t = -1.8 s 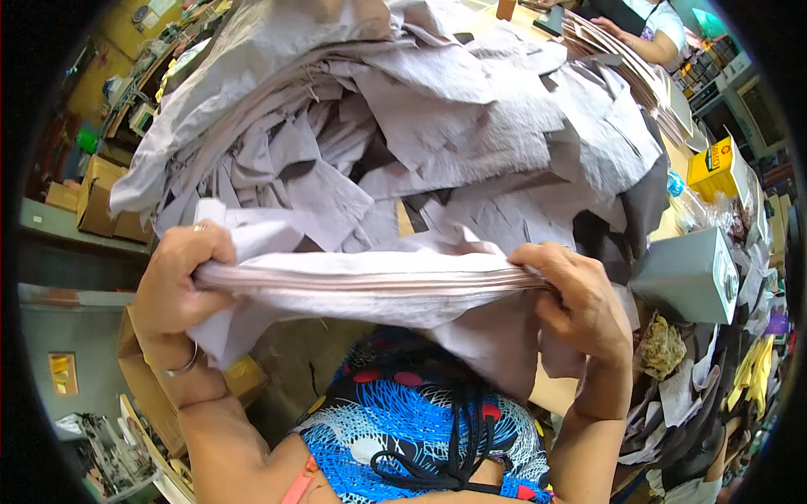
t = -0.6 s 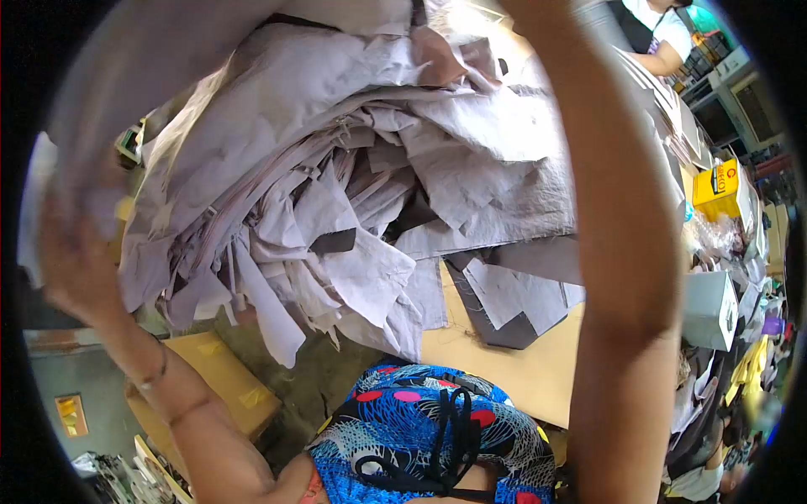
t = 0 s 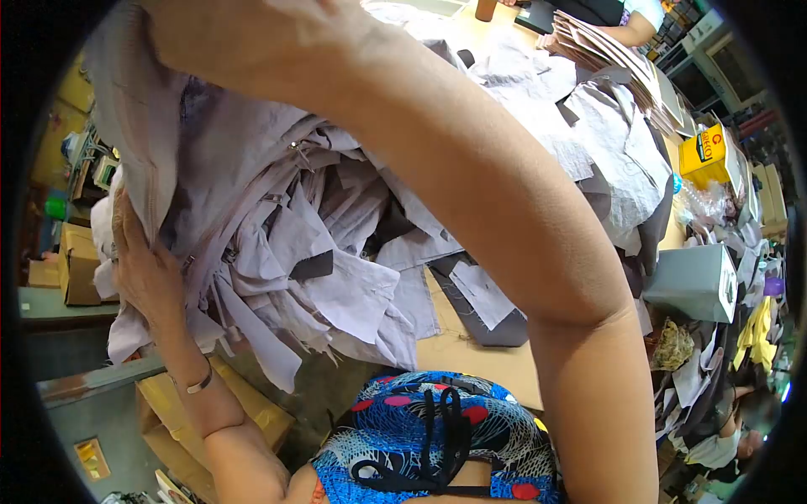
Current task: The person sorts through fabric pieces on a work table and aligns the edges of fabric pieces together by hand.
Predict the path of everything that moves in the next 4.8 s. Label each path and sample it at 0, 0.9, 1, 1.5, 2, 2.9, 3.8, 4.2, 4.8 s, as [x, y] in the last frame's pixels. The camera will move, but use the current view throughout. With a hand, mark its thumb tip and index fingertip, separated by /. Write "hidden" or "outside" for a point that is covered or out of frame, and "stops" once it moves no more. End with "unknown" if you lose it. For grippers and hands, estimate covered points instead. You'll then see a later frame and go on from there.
lavender zippered fabric bundle: [136, 126] [271, 103] stops
large lavender fabric piece: [523, 120] [546, 195] [551, 216] [583, 253] [611, 318] [641, 312] [624, 363] [633, 342] [611, 345]
dark brown fabric piece: [492, 321] [492, 321] [554, 317] [534, 349] [523, 324] [566, 307] [547, 334] [540, 334] [558, 295]
left hand: [142, 236]/[123, 184] [482, 196]/[499, 175] [464, 166]/[467, 145] [533, 248]/[517, 235] [584, 344]/[572, 347] [613, 254]/[615, 249] [608, 344]/[606, 346] [592, 323]/[603, 315] [593, 301]/[604, 288]

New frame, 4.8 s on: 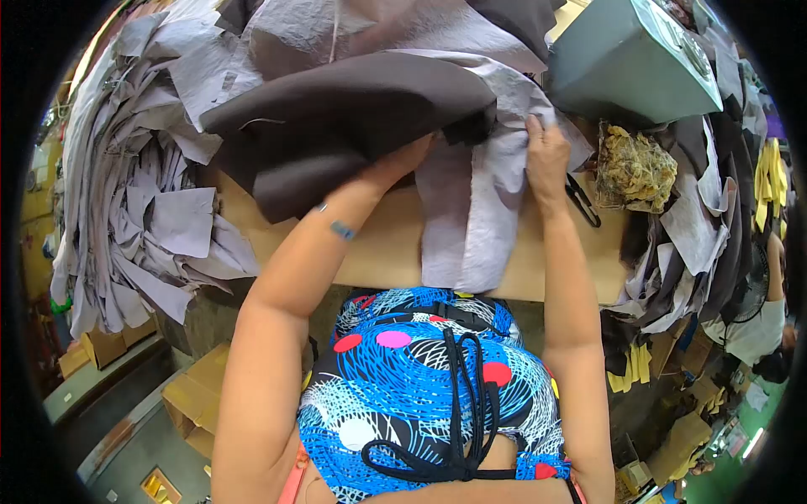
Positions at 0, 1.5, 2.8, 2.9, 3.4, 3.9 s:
large lavender fabric piece: [492, 170] [491, 153] [501, 178] [502, 178] [496, 184] [497, 182]
dark brown fabric piece: [334, 126] [315, 152] [326, 148] stops
left hand: [431, 118]/[437, 94] [467, 178]/[461, 120] [470, 232]/[484, 206] [470, 233]/[486, 210] [468, 228]/[480, 209] [464, 228]/[478, 208]
right hand: [525, 115]/[525, 117] [516, 129]/[529, 114] [531, 212]/[550, 177] [530, 215]/[546, 179] [526, 215]/[528, 191] [522, 214]/[520, 196]

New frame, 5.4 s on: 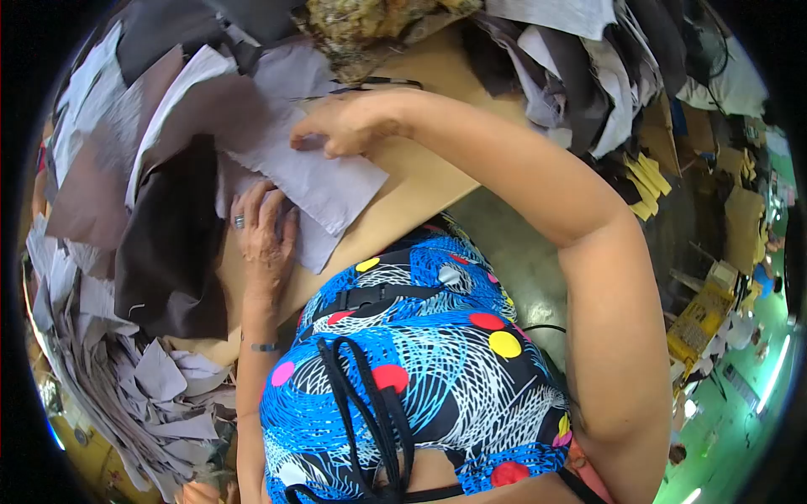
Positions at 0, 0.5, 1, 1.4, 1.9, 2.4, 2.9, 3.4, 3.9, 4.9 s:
large lavender fabric piece: [296, 164] [291, 158] [282, 161] [282, 169] [283, 167] [277, 168] [277, 170] stops
yellowish-brown waxy lump: [376, 28] [376, 28] [376, 28] [376, 28] [376, 28] [376, 28] [354, 1] [335, 7] stops
left hand: [287, 212]/[281, 191] [292, 217]/[282, 192] [288, 218]/[276, 194] [281, 219]/[269, 199] [281, 220]/[270, 198] [279, 220]/[269, 199] [277, 222]/[266, 201] stops
right hand: [332, 153]/[296, 146] [392, 119]/[371, 118] [303, 102]/[281, 90] [411, 132]/[380, 127] [441, 161]/[427, 164] [450, 155]/[428, 155] [340, 43]/[308, 2] [332, 35]/[306, 3] [384, 136]/[355, 130] [391, 22]/outside

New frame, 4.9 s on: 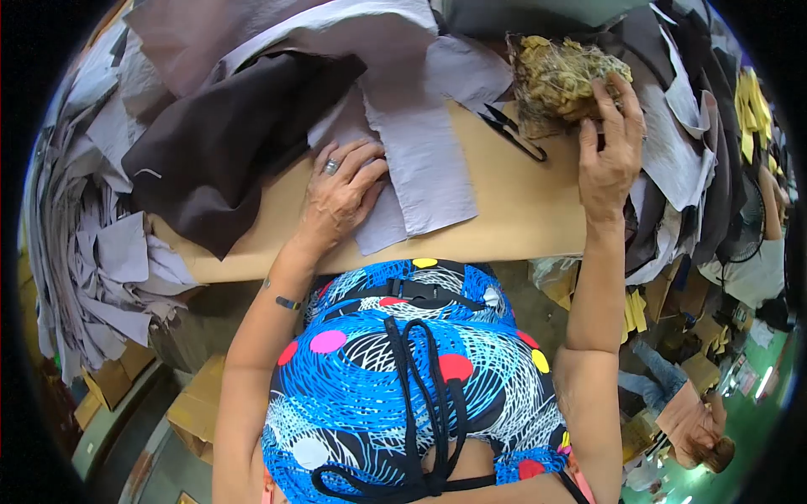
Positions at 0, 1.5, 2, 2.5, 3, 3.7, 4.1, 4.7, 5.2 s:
large lavender fabric piece: [411, 145] [398, 144] stops
left hand: [377, 184]/[386, 165] [413, 239]/[415, 231] [414, 240]/[416, 233] [414, 240]/[415, 234] [417, 240]/[414, 235] [409, 240]/[409, 237] [412, 242]/[409, 237] [410, 237]/[408, 234] [410, 235]/[404, 231]
right hand: [588, 119]/[594, 82] [436, 239]/[430, 189] [438, 238]/[437, 190] [439, 237]/[435, 191] [436, 237]/[435, 193] [436, 237]/[438, 199] [433, 235]/[435, 190] [434, 233]/[435, 190] [430, 225]/[430, 183]

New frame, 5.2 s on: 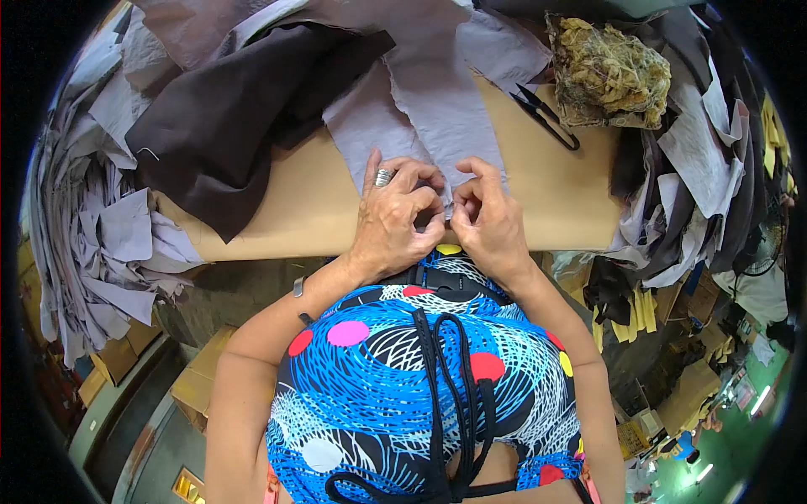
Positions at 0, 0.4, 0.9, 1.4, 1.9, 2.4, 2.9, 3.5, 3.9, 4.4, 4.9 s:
left hand: [436, 218]/[430, 213] [440, 210]/[434, 203] [435, 211]/[434, 207] [436, 215]/[430, 211] [435, 197]/[426, 195] [431, 195]/[428, 192] [431, 200]/[429, 192] [431, 201]/[428, 194] [433, 199]/[427, 194] [404, 173]/[409, 127] [419, 188]/[453, 169]
right hand: [458, 208]/[462, 163] [457, 207]/[457, 167] [452, 202]/[452, 155] [454, 189]/[457, 142] [449, 196]/[450, 143] [448, 195]/[440, 145] [441, 182]/[440, 134] [433, 171]/[441, 130] [442, 164]/[450, 127] [476, 155]/[491, 105] [481, 129]/[504, 78]

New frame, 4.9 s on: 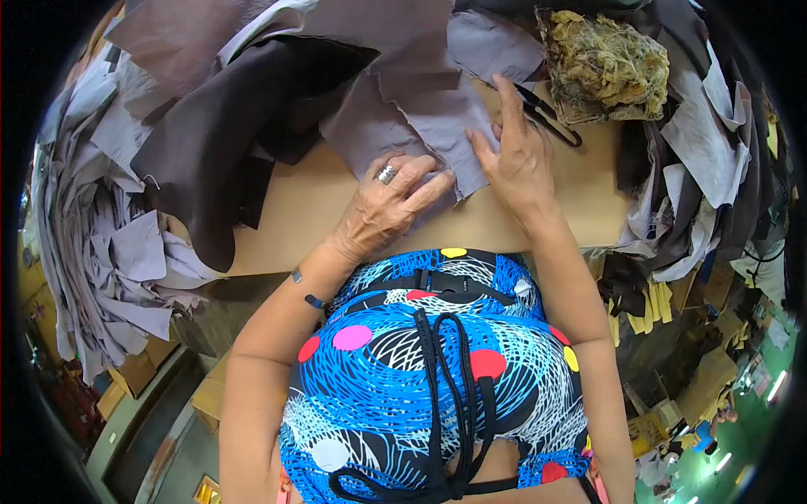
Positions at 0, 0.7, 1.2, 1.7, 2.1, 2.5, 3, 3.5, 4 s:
left hand: [419, 195]/[449, 174] [426, 193]/[454, 175] [426, 207]/[455, 183] [425, 217]/[461, 192] [436, 216]/[466, 187] [430, 208]/[452, 176] [431, 206]/[457, 178] [432, 201]/[457, 170] [421, 202]/[439, 178]
right hand: [476, 132]/[494, 78] [481, 132]/[489, 83] [488, 138]/[486, 89] [488, 141]/[475, 97] [490, 139]/[476, 100] [488, 129]/[478, 80] [490, 119]/[470, 82] [486, 116]/[470, 71] [482, 110]/[474, 58]

